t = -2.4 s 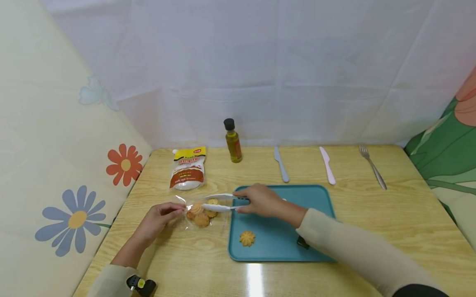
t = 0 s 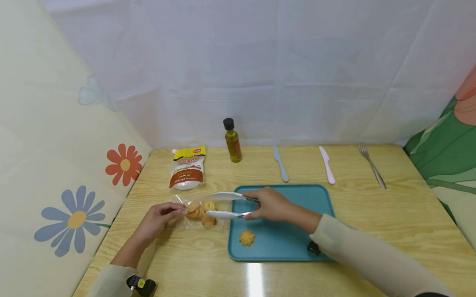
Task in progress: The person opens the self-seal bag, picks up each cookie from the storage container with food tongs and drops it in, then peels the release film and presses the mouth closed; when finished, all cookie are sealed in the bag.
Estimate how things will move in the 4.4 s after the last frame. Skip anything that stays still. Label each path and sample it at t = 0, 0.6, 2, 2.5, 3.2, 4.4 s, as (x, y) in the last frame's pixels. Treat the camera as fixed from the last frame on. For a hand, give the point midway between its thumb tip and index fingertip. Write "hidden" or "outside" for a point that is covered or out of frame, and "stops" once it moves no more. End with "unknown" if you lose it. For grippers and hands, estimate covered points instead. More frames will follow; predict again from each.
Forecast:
white-tipped metal tongs: (247, 206) (266, 212) (289, 238) (289, 238) (289, 236) (255, 203)
flower-shaped butter cookie: (247, 238) (247, 238) (247, 238) (247, 239) (246, 237) (218, 202)
right hand: (227, 205) (245, 211) (265, 238) (265, 238) (264, 236) (231, 203)

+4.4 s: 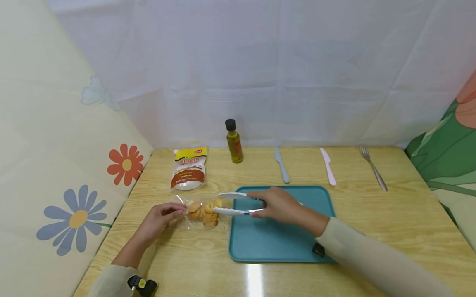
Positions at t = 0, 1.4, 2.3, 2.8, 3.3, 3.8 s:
white-tipped metal tongs: (256, 204) (249, 203) (239, 206) stops
flower-shaped butter cookie: (219, 203) (214, 202) (205, 201) (209, 208) stops
right hand: (233, 203) (228, 203) (219, 204) (222, 208) stops

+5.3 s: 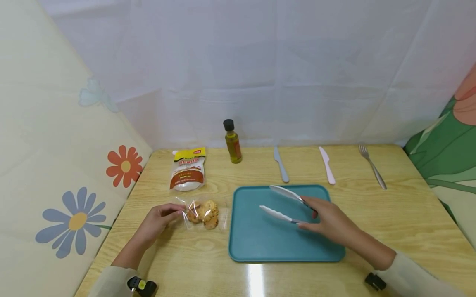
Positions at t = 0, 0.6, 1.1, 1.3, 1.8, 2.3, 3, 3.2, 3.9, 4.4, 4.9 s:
white-tipped metal tongs: (306, 214) (347, 225) (389, 235) (401, 237) (405, 240) stops
left hand: (170, 208) (170, 208) (170, 209) (170, 209) (170, 209) (170, 209) (172, 209) (172, 207) (209, 189) (212, 195) (210, 193)
right hand: (282, 208) (324, 214) (367, 219) (380, 220) (398, 223) (399, 224) (345, 191) (307, 187) (219, 190) (212, 195) (214, 192)

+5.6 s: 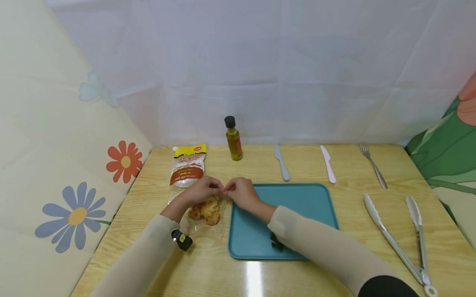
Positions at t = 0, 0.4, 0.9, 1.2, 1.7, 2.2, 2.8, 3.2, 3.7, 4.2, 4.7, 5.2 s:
thin clear release film strip: hidden hidden hidden hidden hidden hidden hidden (228, 210) (229, 209) (234, 213) (240, 223) (243, 231)
right hand: (209, 191) (208, 191) (210, 191) (210, 191) (209, 192) (211, 191) (213, 192) (215, 194) (219, 198) (234, 203) (247, 216) (251, 228)

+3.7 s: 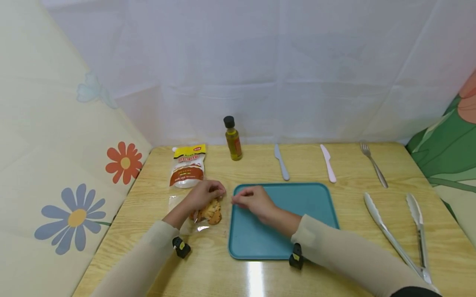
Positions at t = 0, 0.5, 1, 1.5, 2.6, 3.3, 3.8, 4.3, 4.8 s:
thin clear release film strip: (229, 210) (233, 214) (240, 223) (243, 231) (347, 242) (357, 234) (357, 224) (352, 222) (352, 222)
right hand: (218, 198) (234, 203) (247, 217) (251, 228) (332, 216) (339, 205) (338, 196) (336, 194) (313, 197)

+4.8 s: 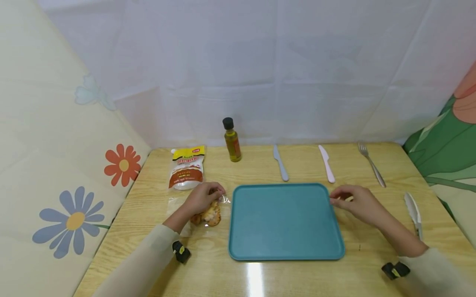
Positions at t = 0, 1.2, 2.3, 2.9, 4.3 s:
clear self-seal cookie bag: (204, 215) (204, 215) (205, 212) (208, 205) (206, 191)
left hand: (209, 192) (208, 191) (200, 183) (185, 172) (162, 169)
right hand: (312, 198) (204, 227) (205, 226) (213, 198) (208, 180)

